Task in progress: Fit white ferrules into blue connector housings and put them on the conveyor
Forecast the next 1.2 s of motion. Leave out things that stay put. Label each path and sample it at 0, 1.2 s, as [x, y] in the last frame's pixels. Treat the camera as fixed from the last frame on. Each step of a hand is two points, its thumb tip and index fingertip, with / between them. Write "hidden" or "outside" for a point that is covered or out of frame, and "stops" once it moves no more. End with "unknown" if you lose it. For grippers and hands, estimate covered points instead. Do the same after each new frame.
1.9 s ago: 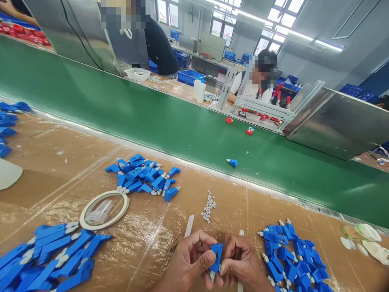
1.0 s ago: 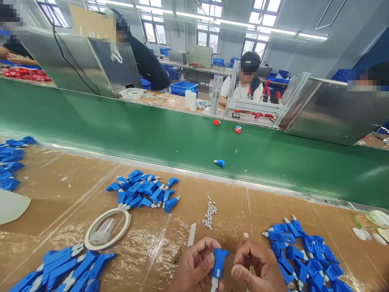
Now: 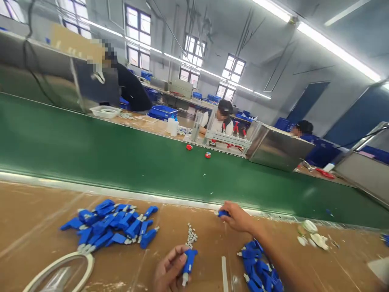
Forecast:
blue connector housing: [189, 262] [204, 276]
left hand: [188, 257]/[189, 253] [205, 283]/[200, 271]
right hand: [222, 218]/[220, 217] [210, 286]/outside

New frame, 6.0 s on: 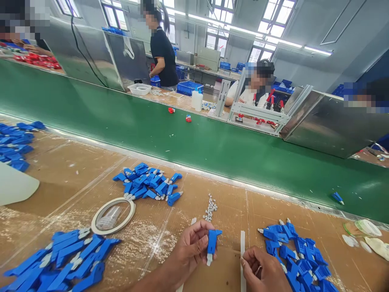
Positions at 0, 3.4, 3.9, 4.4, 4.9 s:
blue connector housing: [212, 243] [221, 258] [216, 248] [213, 239] [213, 242]
left hand: [210, 239]/[213, 234] [220, 248]/[222, 248] [216, 242]/[218, 239] [212, 236]/[213, 230] [213, 237]/[215, 233]

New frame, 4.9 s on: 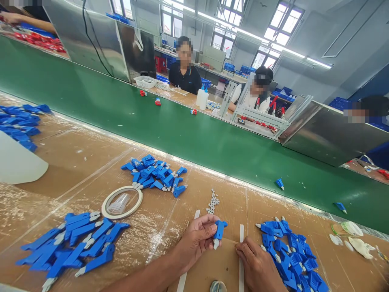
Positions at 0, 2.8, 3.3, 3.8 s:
blue connector housing: [219, 231] [222, 245] [222, 245] [224, 252]
left hand: [220, 226]/[219, 224] [223, 247]/[218, 245] [223, 248]/[218, 244] [224, 252]/[218, 250]

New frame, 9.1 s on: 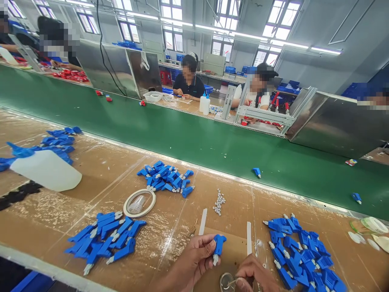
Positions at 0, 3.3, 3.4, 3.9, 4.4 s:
blue connector housing: [218, 247] hidden hidden [207, 246] [208, 244]
blue connector housing: [257, 172] [246, 183] [256, 201] [263, 214] [263, 214]

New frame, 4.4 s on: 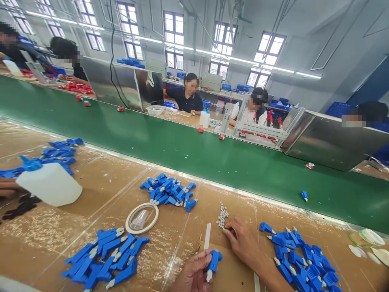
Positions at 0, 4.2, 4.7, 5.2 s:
blue connector housing: [305, 195] [305, 195] [277, 186] [314, 214]
left hand: [211, 255]/[213, 256] [164, 175]/[166, 175] [262, 190]/[258, 185] [262, 203]/[255, 204]

